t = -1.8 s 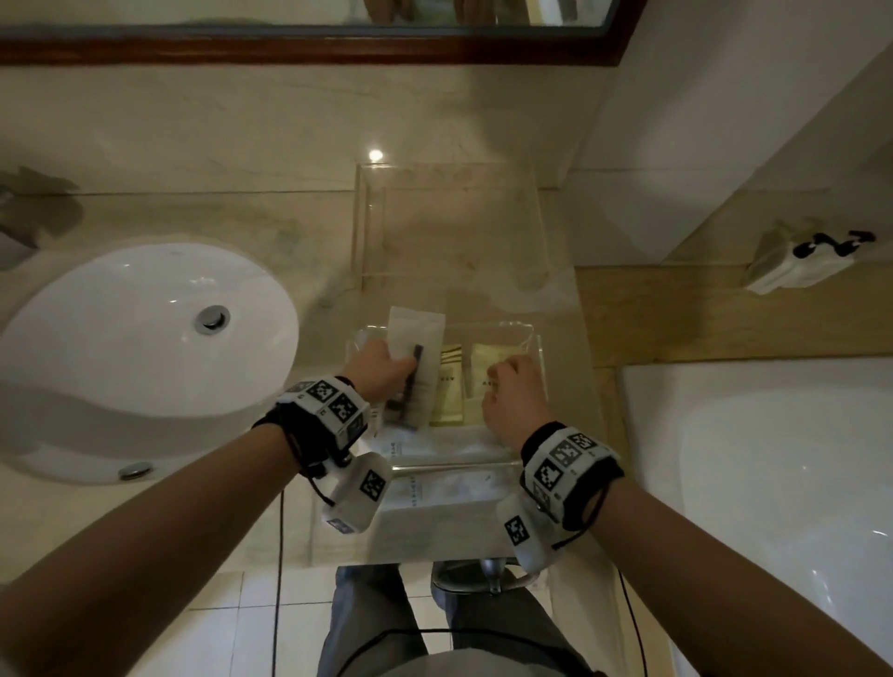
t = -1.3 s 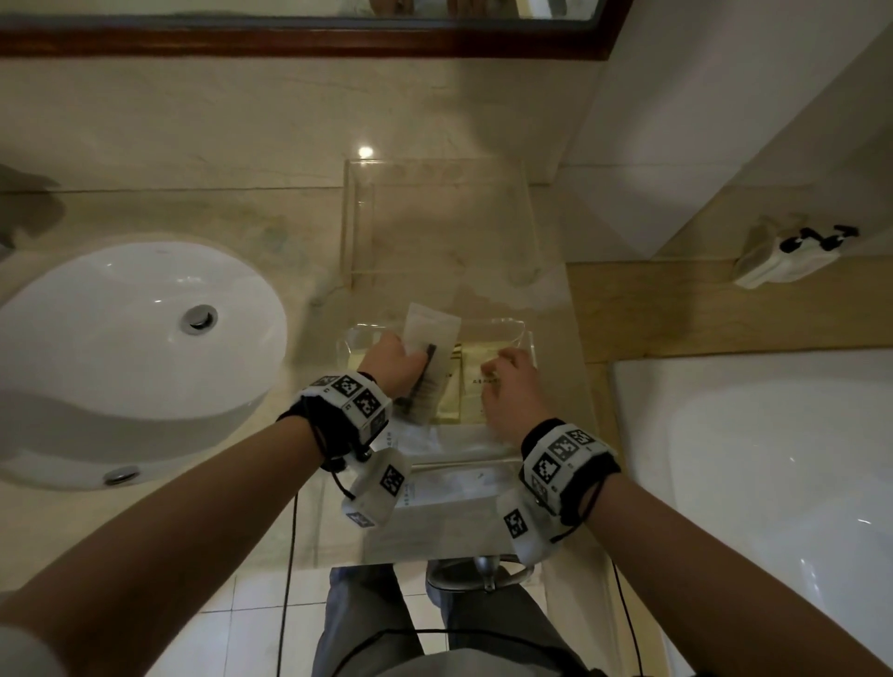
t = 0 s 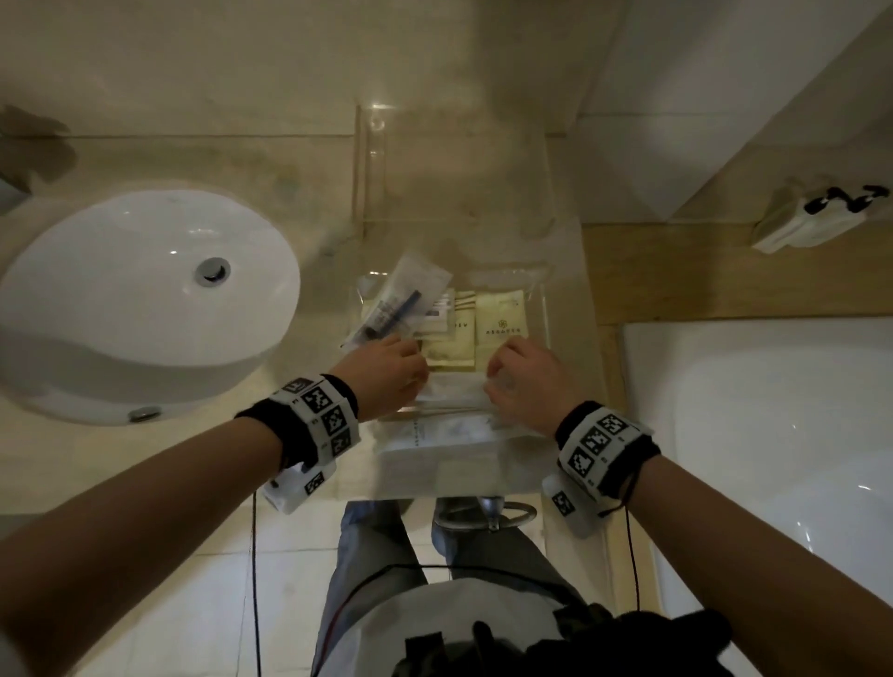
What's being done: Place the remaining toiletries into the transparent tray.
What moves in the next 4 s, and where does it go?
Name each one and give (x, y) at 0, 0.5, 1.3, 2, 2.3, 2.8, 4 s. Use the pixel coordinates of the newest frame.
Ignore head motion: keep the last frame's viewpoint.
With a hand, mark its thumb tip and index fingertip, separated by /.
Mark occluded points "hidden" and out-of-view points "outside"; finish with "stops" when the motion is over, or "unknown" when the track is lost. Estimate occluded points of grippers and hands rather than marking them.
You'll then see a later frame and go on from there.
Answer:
long white toiletry packet: (446, 431) (449, 432) (442, 384) (460, 387) stops
long yellow toiletry packet: hidden hidden hidden hidden hidden (472, 363) (472, 344)
left hand: (421, 380)/(421, 380) (427, 403)/(424, 405) (417, 370)/(414, 372) (427, 378)/(448, 347) (429, 383)/(457, 338) (427, 382)/(456, 349) (405, 335)/(424, 321)
right hand: (488, 390)/(495, 381) (495, 463)/(489, 445) (472, 399)/(477, 390) (503, 353)/(508, 331) (502, 357)/(504, 339) (498, 367)/(501, 351) (521, 335)/(510, 325)

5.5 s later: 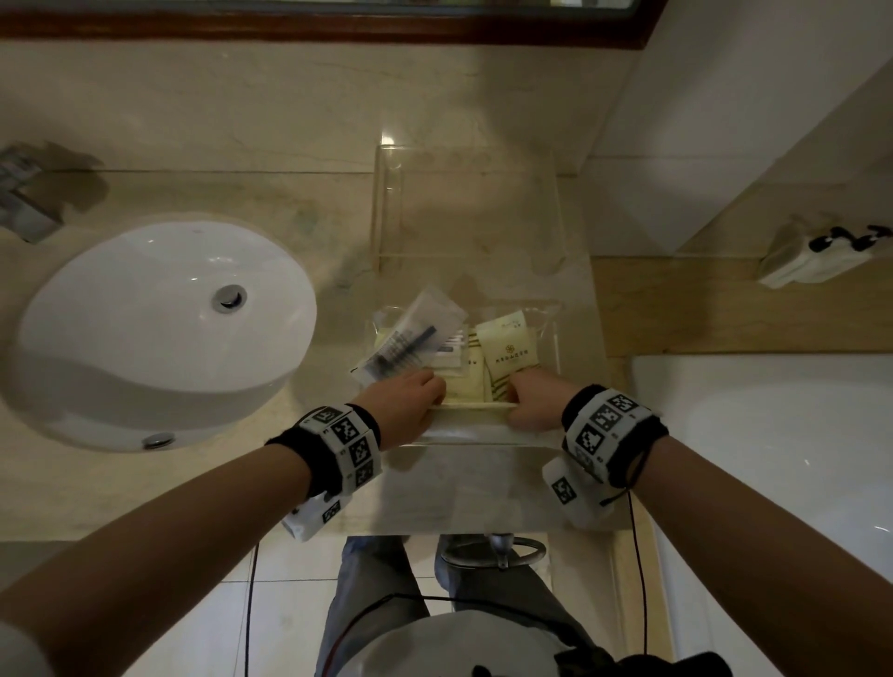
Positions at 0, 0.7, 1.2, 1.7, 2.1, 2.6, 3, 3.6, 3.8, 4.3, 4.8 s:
long yellow toiletry packet: (472, 405) (472, 406) (474, 403) (474, 399) (473, 403) (482, 399) (490, 394) (476, 373) (476, 375) (492, 377) (498, 374)
left hand: (436, 404)/(440, 395) (435, 405)/(441, 394) (426, 407)/(429, 397) (446, 407)/(443, 386) (450, 418)/(435, 391) (441, 409)/(435, 393) (438, 407)/(443, 388) (450, 356)/(459, 384) (454, 358)/(449, 391) (446, 361)/(440, 369) (437, 418)/(439, 404)
right hand: (507, 415)/(512, 406) (511, 409)/(512, 395) (511, 414)/(507, 406) (513, 408)/(505, 396) (508, 411)/(506, 392) (505, 410)/(505, 400) (520, 406)/(513, 381) (508, 381)/(506, 357) (506, 375)/(513, 348) (525, 369)/(526, 362) (550, 365)/(543, 358)

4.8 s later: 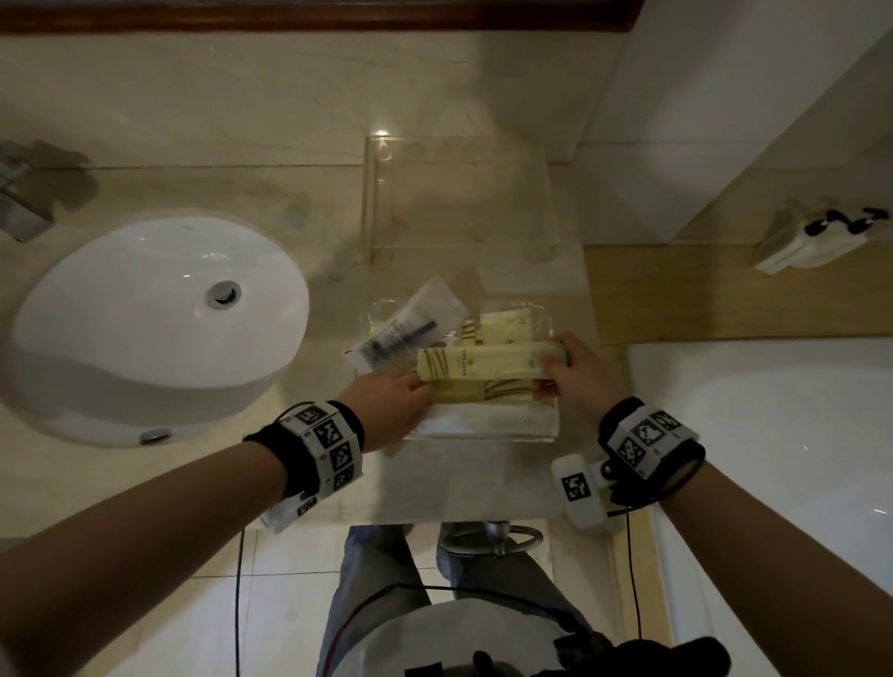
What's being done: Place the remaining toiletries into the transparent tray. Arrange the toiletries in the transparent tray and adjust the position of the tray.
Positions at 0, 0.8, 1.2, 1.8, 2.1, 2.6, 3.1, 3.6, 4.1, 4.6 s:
frosted razor packet: (406, 329) (406, 329) (406, 329) (406, 329) (425, 312) (458, 334) (445, 333) (459, 335) (457, 336) (451, 338)
long yellow toiletry packet: (488, 362) (466, 381) (451, 375) stops
cotton swab packet: (440, 345) (440, 345) (440, 345) (440, 345) (440, 345) (431, 344) (422, 342) (414, 341) (392, 342) (412, 341)
left hand: (431, 408)/(433, 394) (424, 367)/(430, 354) (437, 370)/(448, 351) (432, 366)/(436, 343) (409, 335)/(403, 306) (434, 321)/(441, 296) (414, 331)/(403, 305) (409, 335)/(402, 309) (368, 335)/(371, 313) (410, 353)/(408, 326)
right hand: (542, 353)/(536, 346) (519, 374)/(505, 372) (509, 348)/(495, 318) (503, 353)/(497, 332) (505, 345)/(503, 326) (498, 341)/(497, 310) (476, 360)/(477, 324) (484, 354)/(486, 344) (485, 350)/(488, 341) (472, 361)/(469, 347)

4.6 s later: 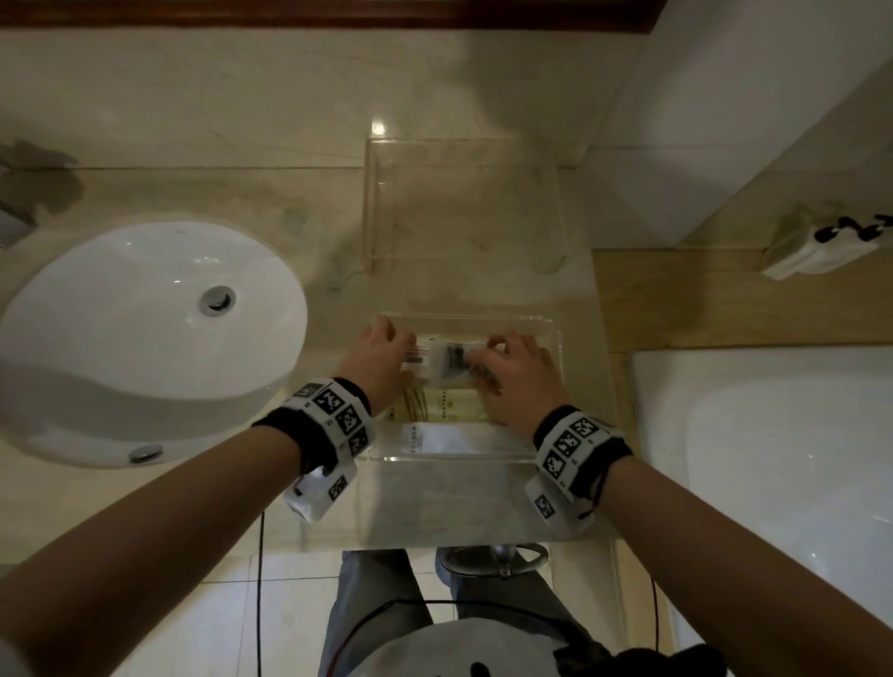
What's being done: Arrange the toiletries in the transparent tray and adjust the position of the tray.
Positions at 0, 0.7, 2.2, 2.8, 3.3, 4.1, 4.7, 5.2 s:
frosted razor packet: (458, 359) (488, 354) (477, 359) (477, 359) (467, 356) (463, 356) (469, 360) (472, 359)
left hand: (413, 370)/(411, 341) (462, 369)/(454, 345) (386, 369)/(384, 367) (388, 380)/(391, 375) (389, 390)/(398, 351) (415, 385)/(448, 344) (423, 373)/(438, 347) (428, 380)/(455, 350)
right hand: (478, 379)/(474, 363) (531, 375)/(529, 369) (520, 396)/(522, 390) (514, 398)/(519, 388) (502, 375)/(495, 357) (463, 379)/(448, 355) (492, 376)/(479, 349) (497, 371)/(497, 350)

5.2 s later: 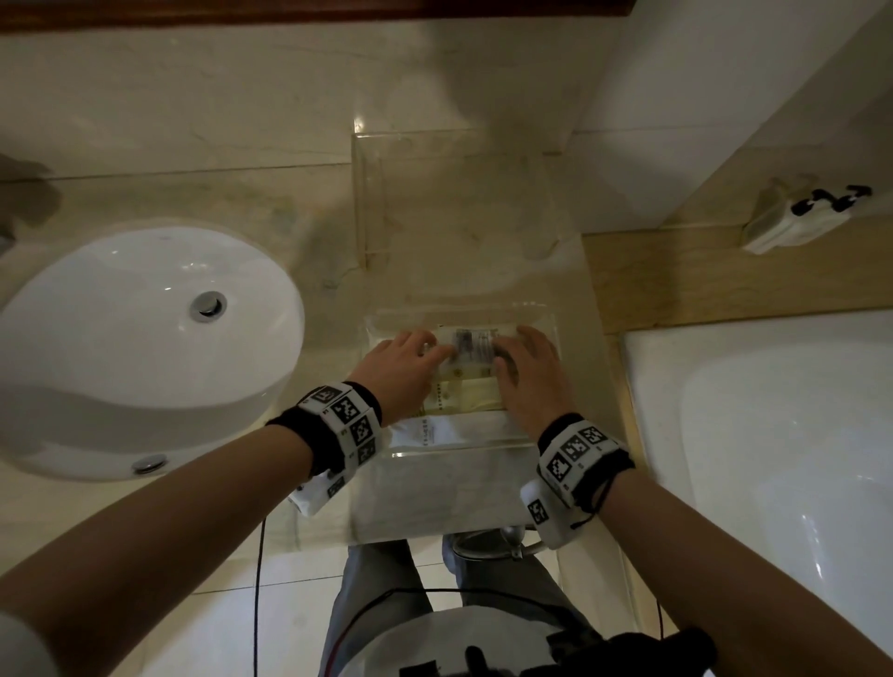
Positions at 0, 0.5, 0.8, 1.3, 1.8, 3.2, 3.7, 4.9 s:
left hand: (431, 372)/(456, 340) (427, 374)/(454, 349) (444, 396)/(451, 343) (433, 421)/(445, 369) (410, 411)/(411, 389) (435, 414)/(424, 368) (432, 414)/(433, 376) (362, 397)/(370, 397)
right hand: (499, 358)/(497, 338) (498, 362)/(491, 352) (496, 388)/(499, 344) (503, 413)/(496, 373) (530, 414)/(532, 388) (506, 386)/(510, 338) (505, 377)/(506, 337) (558, 373)/(562, 380)

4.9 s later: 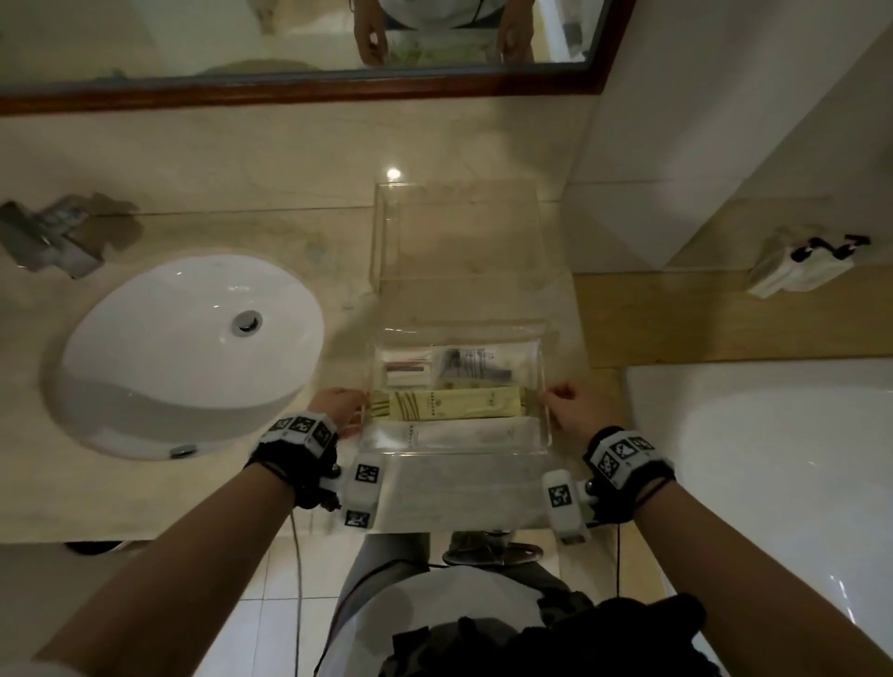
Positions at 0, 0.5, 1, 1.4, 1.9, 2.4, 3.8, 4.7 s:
transparent tray: (458, 391) (456, 391) (454, 392) (456, 378) (456, 333) (456, 313) (459, 288) (457, 244)
left hand: (365, 401)/(371, 401) (372, 404)/(365, 403) (379, 401)/(364, 398) (372, 390)/(364, 389) (378, 347)/(367, 344) (377, 324)/(370, 321) (383, 328)/(379, 334) (382, 289)/(387, 289)
right hand: (539, 391)/(543, 398) (533, 397)/(546, 403) (531, 397)/(541, 400) (545, 388)/(549, 394) (542, 339)/(545, 343) (539, 320)/(542, 326) (538, 319)/(541, 329) (532, 293)/(529, 298)

